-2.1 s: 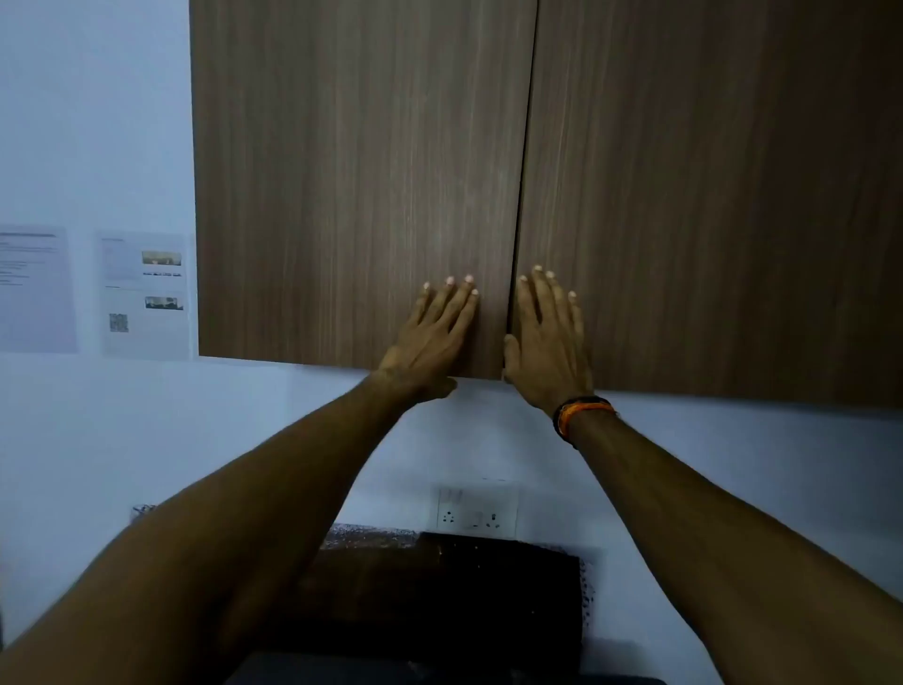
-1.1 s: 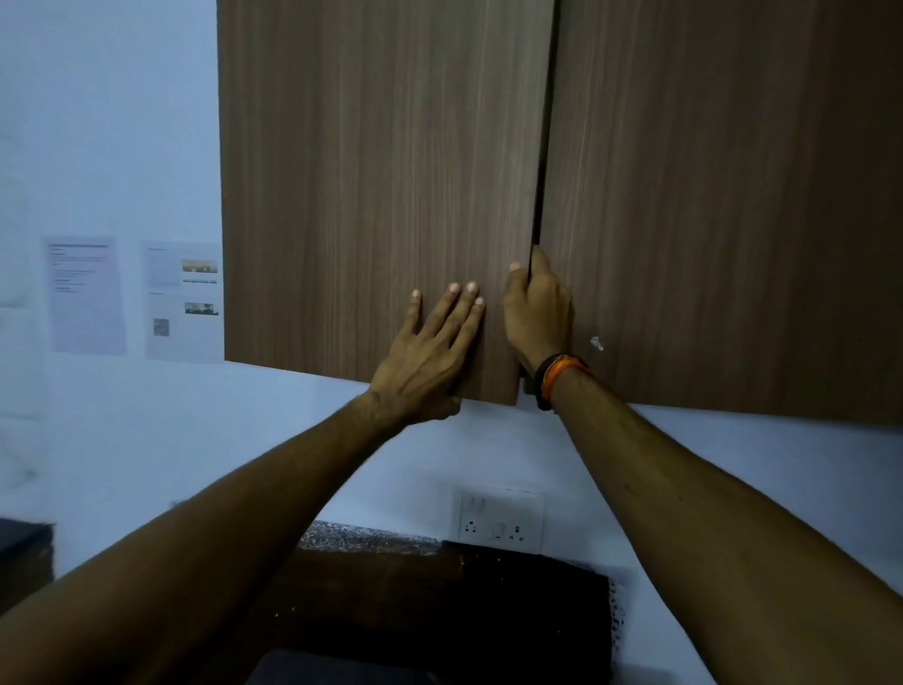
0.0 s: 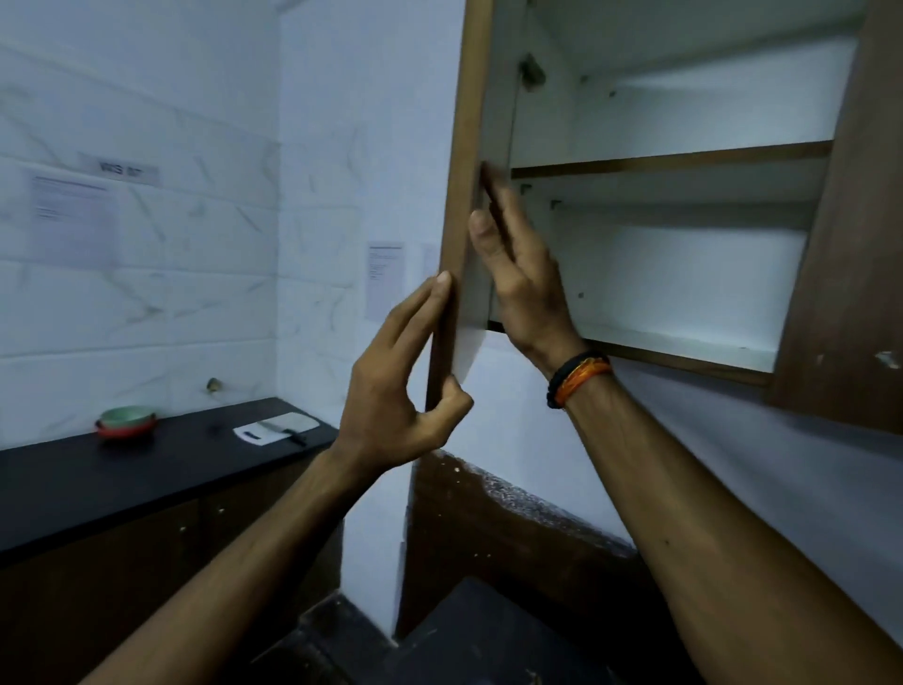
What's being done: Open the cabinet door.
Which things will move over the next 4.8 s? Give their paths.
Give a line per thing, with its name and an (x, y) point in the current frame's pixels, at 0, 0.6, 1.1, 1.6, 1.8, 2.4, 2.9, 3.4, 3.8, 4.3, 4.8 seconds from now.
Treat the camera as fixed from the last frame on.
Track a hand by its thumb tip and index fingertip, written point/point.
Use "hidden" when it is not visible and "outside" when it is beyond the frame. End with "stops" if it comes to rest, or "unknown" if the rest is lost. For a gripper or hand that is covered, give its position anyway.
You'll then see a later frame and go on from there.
wooden cabinet door: (473, 155) (373, 129) (364, 136) (368, 162) stops
wooden cabinet door: (854, 254) (854, 254) (854, 254) (854, 254) (854, 254) (854, 254) outside outside outside outside hidden
left hand: (451, 373)/(438, 279) (287, 338)/(274, 271) (264, 341)/(263, 280) (385, 366)/(400, 310) (462, 385)/(480, 332) (723, 398)/(754, 333) (815, 354)/(772, 294) (809, 374)/(822, 327) outside outside unknown
right hand: (475, 216)/(488, 170) (299, 261)/(309, 199) (305, 277)/(300, 217) (455, 303)/(449, 256) (552, 311)/(545, 264) (838, 344)/(831, 282) (888, 338)/(890, 261) (863, 317)/(901, 252) outside unknown

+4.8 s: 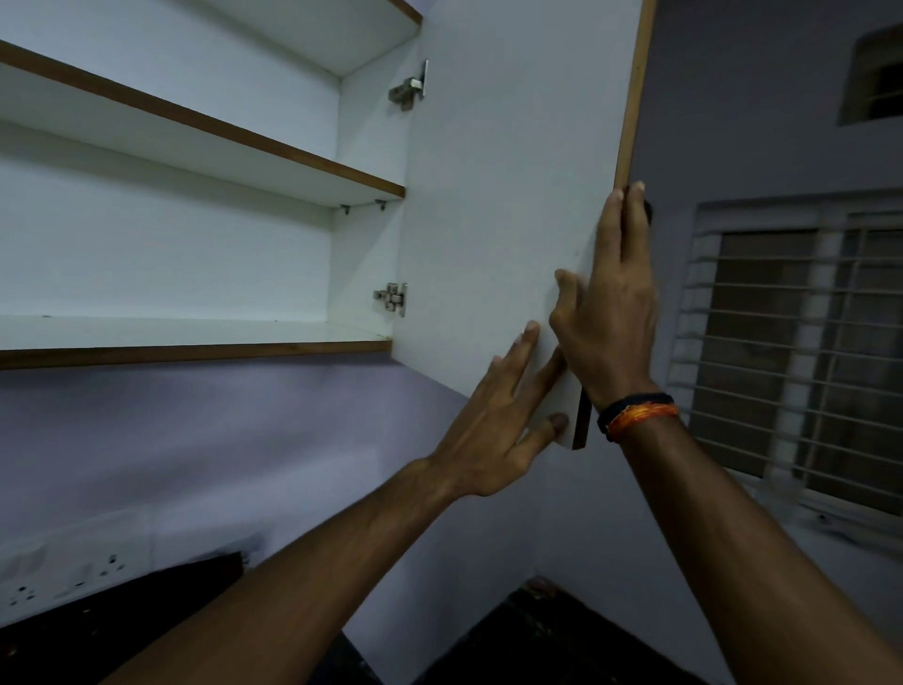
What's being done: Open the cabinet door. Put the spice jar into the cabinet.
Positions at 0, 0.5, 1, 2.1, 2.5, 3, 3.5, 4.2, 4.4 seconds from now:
wooden cabinet door: (515, 191) (543, 202) (534, 239) (394, 342) hidden hidden hidden hidden hidden
left hand: (561, 410)/(555, 337) (598, 427)/(605, 375) (567, 434)/(582, 383) outside outside outside outside outside outside
right hand: (571, 269)/(628, 194) (610, 344)/(635, 280) (592, 344)/(620, 285) (47, 506)/(63, 430) outside outside outside outside outside

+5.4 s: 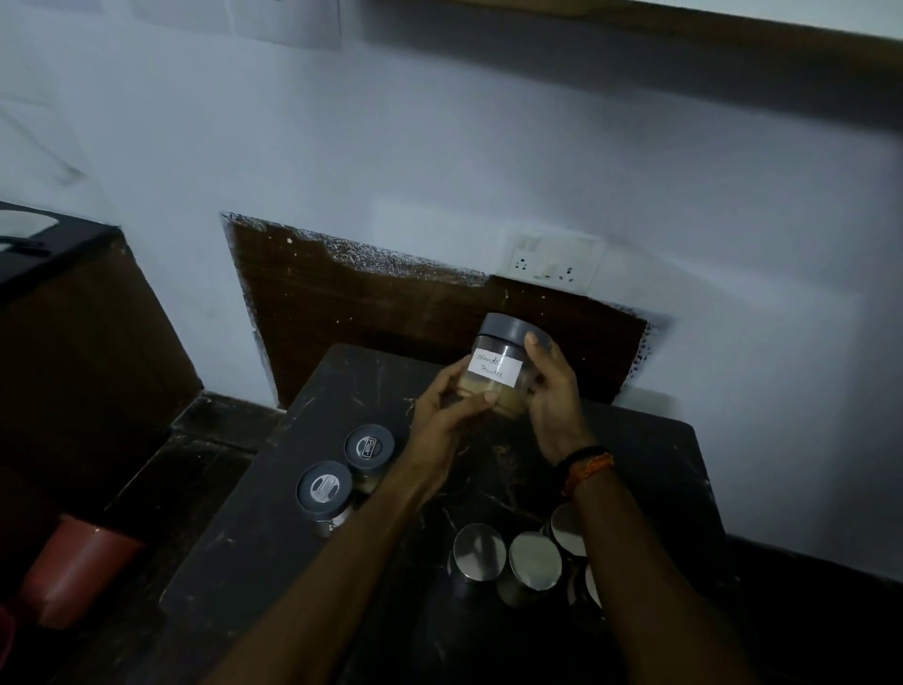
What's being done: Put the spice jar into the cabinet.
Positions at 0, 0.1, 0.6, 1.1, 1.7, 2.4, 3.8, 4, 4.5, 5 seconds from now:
grey-lidded coriander powder jar: (501, 364) (506, 361) (489, 268) (484, 39) outside outside outside outside outside outside
left hand: (494, 395)/(480, 362) (494, 387)/(482, 358) (482, 307)/(461, 244) (464, 58)/(449, 15) outside outside outside outside outside outside
right hand: (526, 339)/(519, 331) (534, 336)/(522, 324) (521, 226)/(515, 209) outside outside outside outside outside outside outside/(525, 3)

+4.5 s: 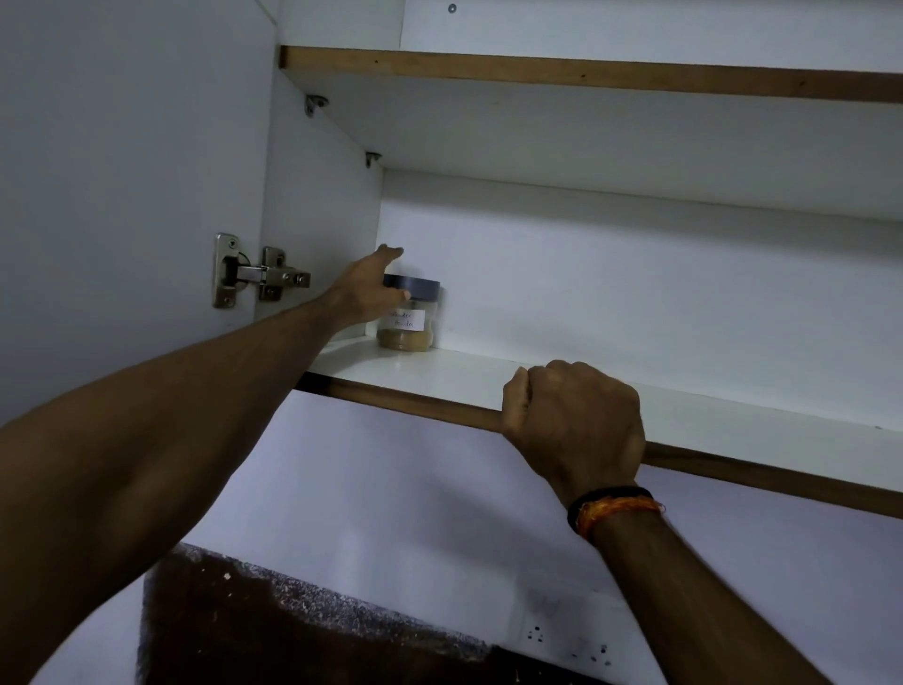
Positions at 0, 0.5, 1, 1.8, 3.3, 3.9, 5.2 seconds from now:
left hand: (403, 297)/(397, 250) (433, 337)/(430, 308) (368, 502)/(386, 428) outside outside outside outside
right hand: (533, 387)/(545, 421) (542, 392)/(546, 427) (433, 529)/(451, 449) outside outside outside outside

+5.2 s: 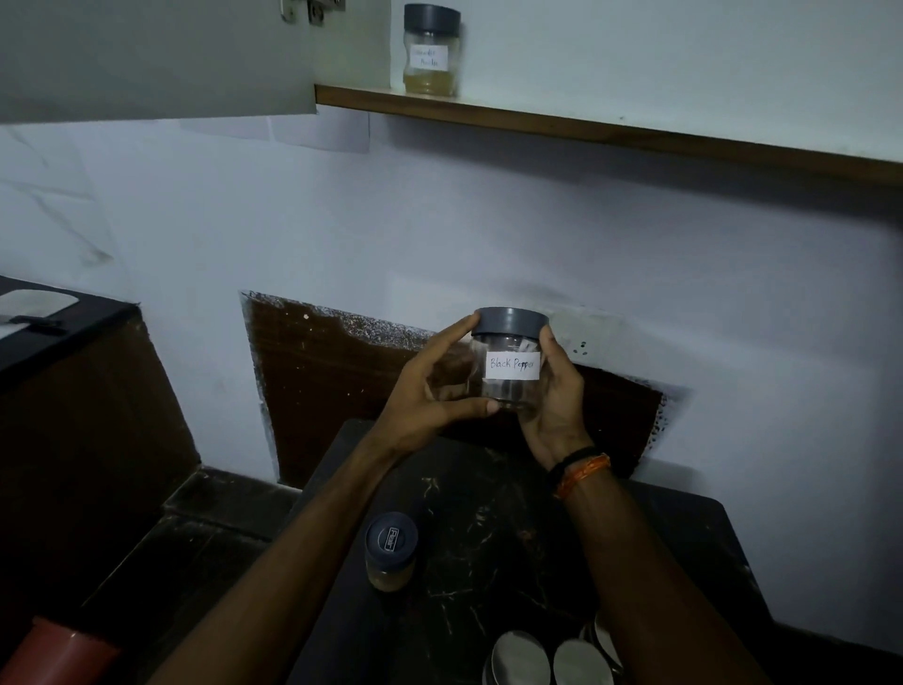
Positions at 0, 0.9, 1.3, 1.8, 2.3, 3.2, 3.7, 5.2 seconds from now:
grey-lidded black pepper jar: (508, 359) (558, 171) (574, 57) (517, 12) (505, 63) (492, 65) stops
left hand: (488, 411)/(474, 325) (537, 127)/(524, 98) outside/(569, 20) outside (517, 23)/(506, 16) (501, 31)/(490, 28) (496, 34)/(488, 30) (425, 384)/(430, 353)
right hand: (539, 328)/(505, 325) (607, 127)/(567, 135) outside/(587, 15) (622, 0)/(602, 43) (577, 78)/(583, 111) (575, 82)/(576, 114) (574, 85)/(577, 115) (466, 372)/(463, 343)

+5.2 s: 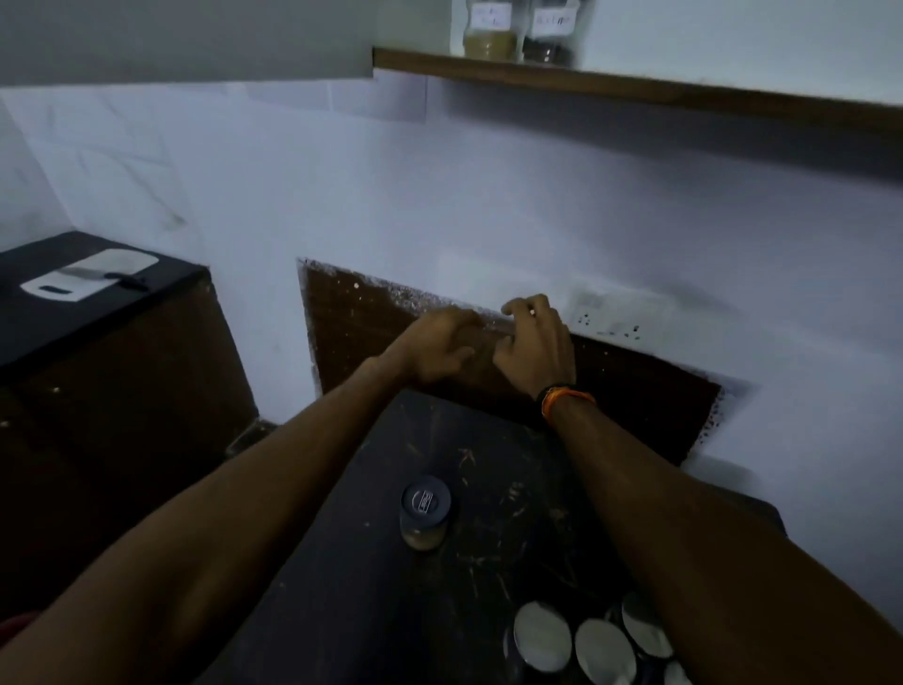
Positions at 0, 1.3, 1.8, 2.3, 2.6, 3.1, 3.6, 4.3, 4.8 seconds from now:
grey-lidded garam masala jar: (425, 513) (412, 500) (416, 474) (458, 424) (491, 395) (591, 284) (716, 40) outside outside
left hand: (466, 354)/(473, 324) (373, 507)/(387, 503) (391, 472)/(406, 485) (442, 441)/(448, 432) (476, 416)/(474, 394) (559, 314)/(556, 270) (645, 113)/(642, 60) outside outside
right hand: (509, 345)/(508, 315) (398, 524)/(434, 474) (433, 474)/(437, 439) (475, 404)/(479, 395) (517, 374)/(514, 360) (618, 262)/(618, 246) (752, 13)/(742, 6) outside outside

